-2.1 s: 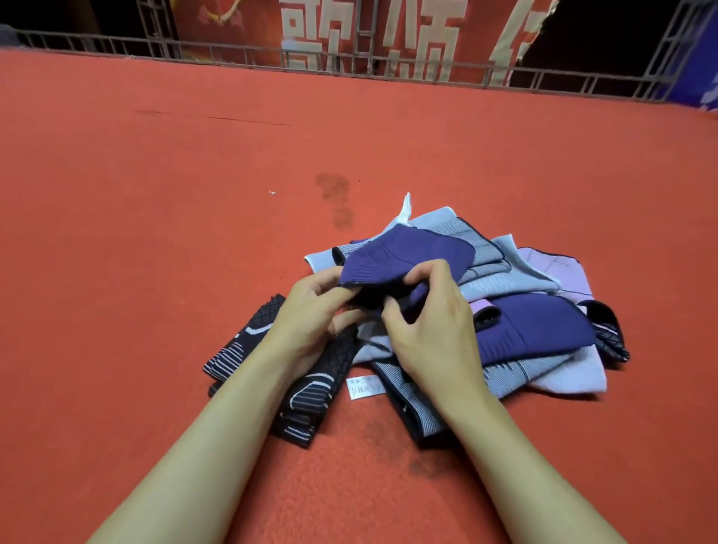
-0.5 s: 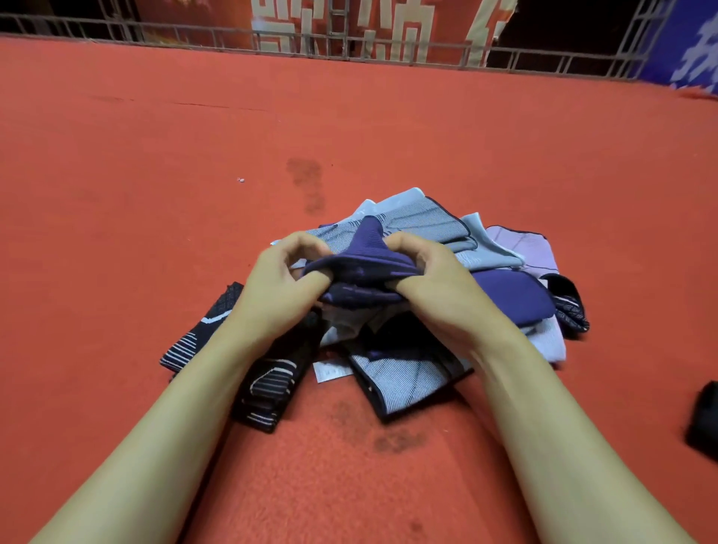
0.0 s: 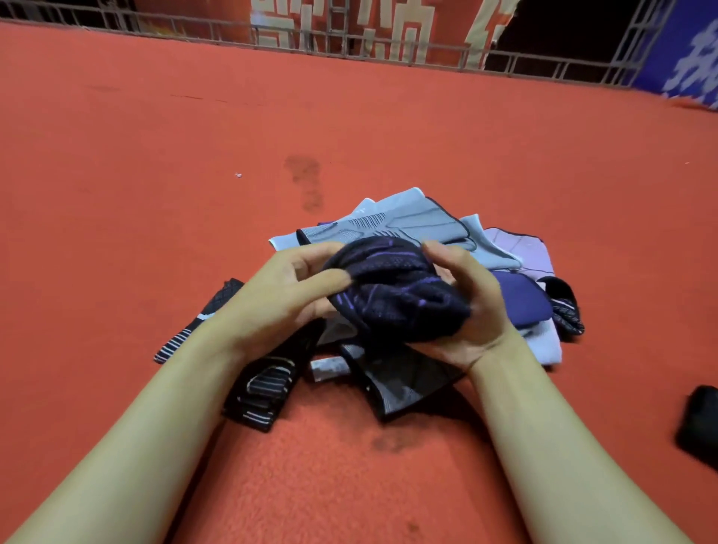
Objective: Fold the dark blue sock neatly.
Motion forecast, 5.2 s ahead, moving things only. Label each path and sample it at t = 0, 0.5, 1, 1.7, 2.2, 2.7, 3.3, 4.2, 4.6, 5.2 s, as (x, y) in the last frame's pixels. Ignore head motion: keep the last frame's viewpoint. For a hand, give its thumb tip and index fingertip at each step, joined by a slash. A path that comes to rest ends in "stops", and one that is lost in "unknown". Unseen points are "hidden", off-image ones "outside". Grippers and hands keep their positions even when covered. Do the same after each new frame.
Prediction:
dark blue sock with purple pattern: (395, 289) (382, 296) (358, 263) (379, 262) (377, 264) (369, 279) (383, 245) (353, 243) (350, 250) (406, 255)
left hand: (359, 284)/(374, 266) (326, 252)/(349, 254) (326, 251)/(351, 253) (328, 246)/(345, 265) (302, 217)/(320, 230) (301, 225)/(309, 275) (297, 224)/(318, 221) (336, 277)/(342, 244) (324, 293)/(336, 253) (336, 288)/(344, 263)

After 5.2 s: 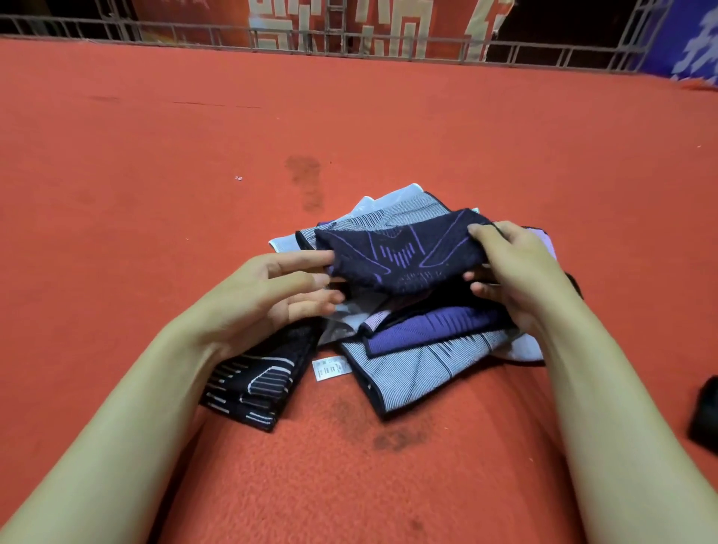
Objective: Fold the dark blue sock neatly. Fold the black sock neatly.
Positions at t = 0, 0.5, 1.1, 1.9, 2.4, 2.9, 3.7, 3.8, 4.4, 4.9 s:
dark blue sock with purple pattern: (402, 252) (399, 252) (353, 274) (336, 260) (331, 304) (303, 478) (308, 479) (305, 481) (306, 493) (306, 493)
black sock with white pattern and gray lining: (393, 216) (393, 216) (393, 216) (393, 216) (393, 216) (393, 216) (393, 216) (393, 216) (393, 216) (332, 221)
left hand: (332, 287)/(340, 262) (333, 261)/(326, 260) (325, 271)/(349, 268) (290, 250)/(297, 266) (311, 293)/(308, 278) (280, 415)/(269, 402) (293, 387)/(307, 383) (298, 393)/(326, 371) (318, 375)/(326, 393) (304, 232)/(326, 238)
right hand: (468, 224)/(464, 233) (446, 225)/(442, 237) (395, 294)/(341, 256) (363, 231)/(340, 241) (355, 285)/(366, 288) (357, 441)/(364, 457) (361, 438)/(392, 429) (355, 429)/(382, 430) (333, 300)/(330, 290) (365, 235)/(351, 231)

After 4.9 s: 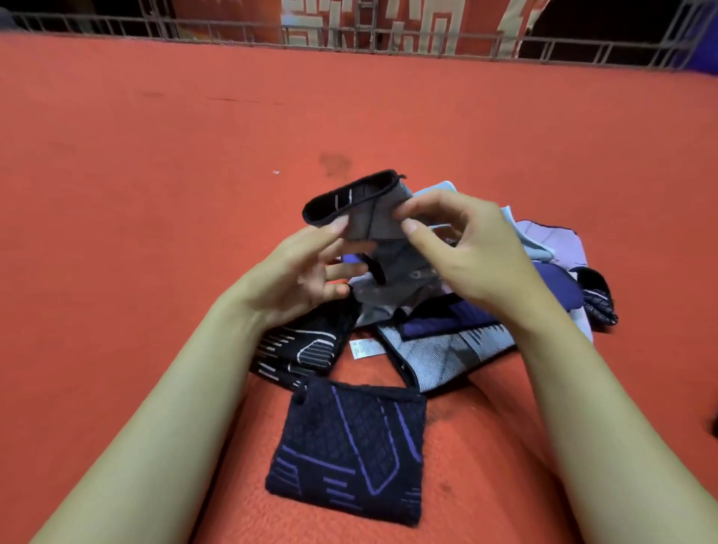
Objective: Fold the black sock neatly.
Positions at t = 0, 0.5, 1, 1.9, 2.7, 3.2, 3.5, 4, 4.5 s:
black sock with white pattern and gray lining: (376, 213) (381, 256) (376, 250) (375, 270) (377, 259) (372, 288) (384, 259) (389, 238) (375, 237)
left hand: (352, 221)/(368, 229) (371, 264)/(370, 234) (369, 227)/(394, 236) (351, 265)/(362, 248) (350, 245)/(385, 239) (367, 259)/(385, 278) (377, 250)/(398, 247) (322, 219)/(337, 227) (305, 203)/(313, 223)
right hand: (408, 226)/(397, 222) (398, 257)/(397, 264) (405, 276)/(368, 257) (397, 295)/(369, 271) (410, 268)/(376, 250) (373, 236)/(330, 259) (396, 228)/(373, 231) (447, 207)/(445, 231) (463, 208)/(451, 197)

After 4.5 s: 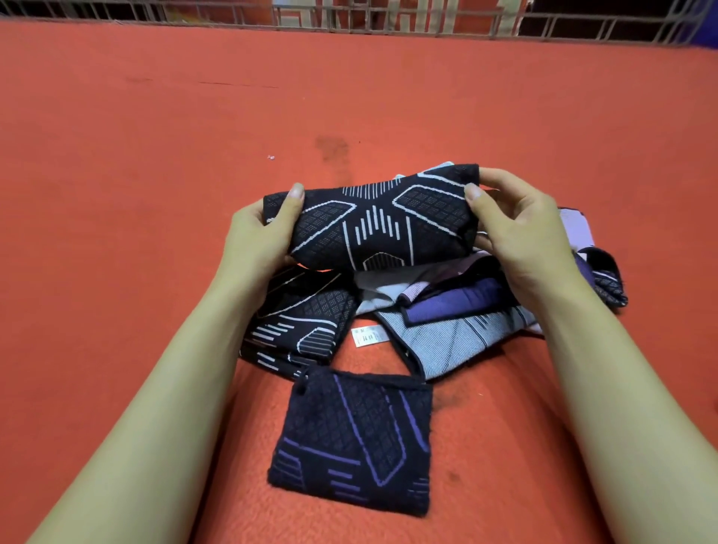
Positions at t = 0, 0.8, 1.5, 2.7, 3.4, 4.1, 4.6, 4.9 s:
black sock with white pattern and gray lining: (376, 221) (391, 210) (387, 196) (411, 212) (392, 282) (387, 217) (377, 227) (385, 219)
left hand: (301, 186)/(311, 208) (334, 213)/(337, 196) (310, 191)/(320, 199) (305, 175)/(323, 198) (337, 206)/(367, 246) (319, 203)/(333, 193) (342, 212)/(349, 193) (330, 221)/(352, 205)
right hand: (468, 187)/(455, 177) (481, 211)/(463, 176) (483, 193)/(474, 156) (524, 165)/(524, 139) (441, 235)/(457, 213) (500, 165)/(445, 188) (414, 203)/(393, 206) (422, 186)/(401, 199)

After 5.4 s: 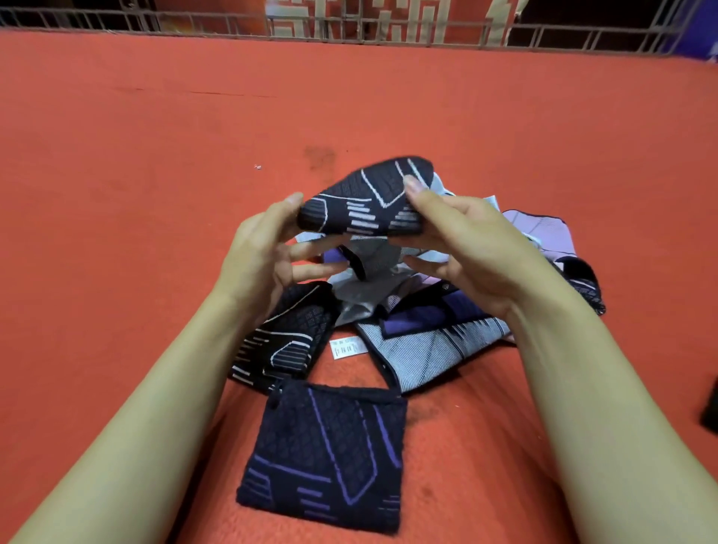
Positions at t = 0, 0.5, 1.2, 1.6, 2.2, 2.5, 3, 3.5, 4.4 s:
black sock with white pattern and gray lining: (368, 202) (363, 251) (360, 254) (334, 260) (277, 291) (270, 310) (286, 324) stops
black sock with white pattern and gray lining: (446, 210) (446, 210) (446, 210) (446, 210) (446, 210) (446, 210) (394, 225) (399, 227) (368, 236)
left hand: (306, 202)/(334, 216) (342, 227)/(338, 234) (337, 222)/(347, 205) (306, 208)/(322, 211) (271, 226)/(282, 245) (273, 258)/(275, 273) (297, 232)/(296, 247) (327, 247)/(325, 258) (333, 231)/(348, 229)
right hand: (403, 187)/(381, 218) (385, 228)/(380, 248) (382, 225)/(397, 210) (368, 218)/(370, 228) (291, 305)/(325, 334) (284, 325)/(320, 362) (359, 253)/(374, 264) (382, 256)/(388, 263) (415, 251)/(400, 242)

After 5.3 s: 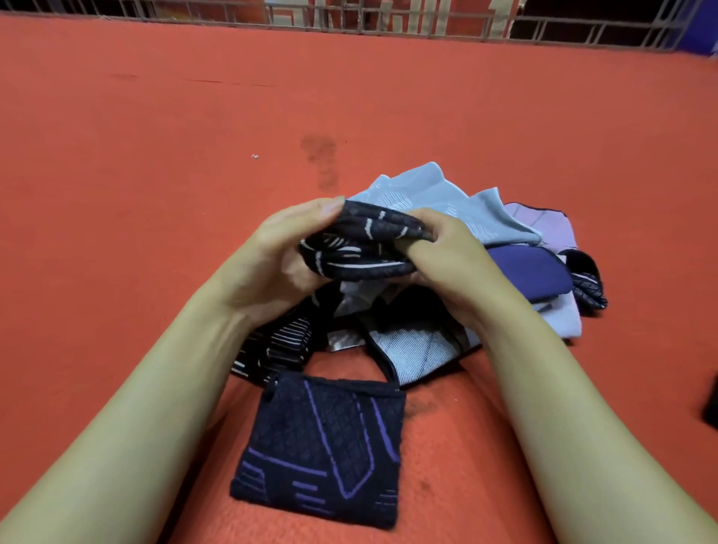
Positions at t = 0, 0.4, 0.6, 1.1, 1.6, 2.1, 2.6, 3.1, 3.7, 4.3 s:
black sock with white pattern and gray lining: (365, 240) (371, 233) (375, 229) (384, 219) (389, 224) (386, 229) (376, 227) (386, 206) (384, 216) (385, 221)

